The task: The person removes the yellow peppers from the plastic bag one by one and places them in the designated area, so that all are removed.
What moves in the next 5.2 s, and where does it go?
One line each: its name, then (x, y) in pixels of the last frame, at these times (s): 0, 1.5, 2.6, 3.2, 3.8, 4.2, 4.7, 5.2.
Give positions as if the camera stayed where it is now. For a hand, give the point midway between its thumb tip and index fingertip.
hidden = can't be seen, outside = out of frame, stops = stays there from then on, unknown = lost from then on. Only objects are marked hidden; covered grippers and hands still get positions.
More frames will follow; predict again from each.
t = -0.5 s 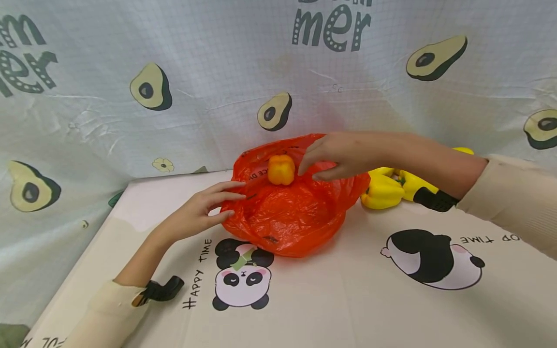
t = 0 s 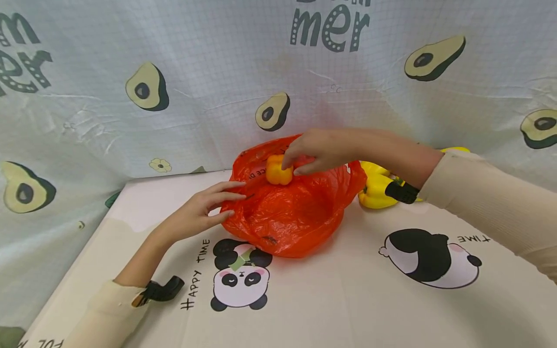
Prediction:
yellow bell pepper: (278, 171) (279, 174) (281, 187) (273, 176) (294, 174) (304, 172) (324, 173) (346, 174)
right hand: (287, 175) (267, 178) (271, 196) (267, 189) (287, 190) (296, 189) (315, 189) (337, 189)

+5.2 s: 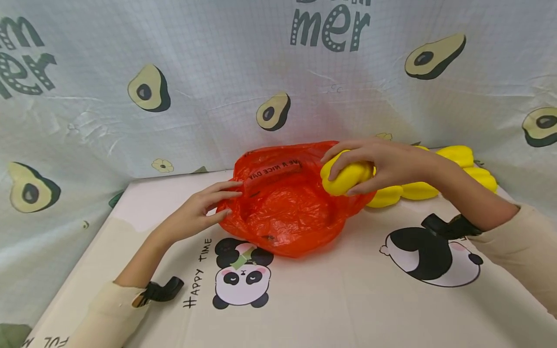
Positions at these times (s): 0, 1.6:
red plastic bag: (290, 205) (300, 221)
right hand: (337, 189) outside

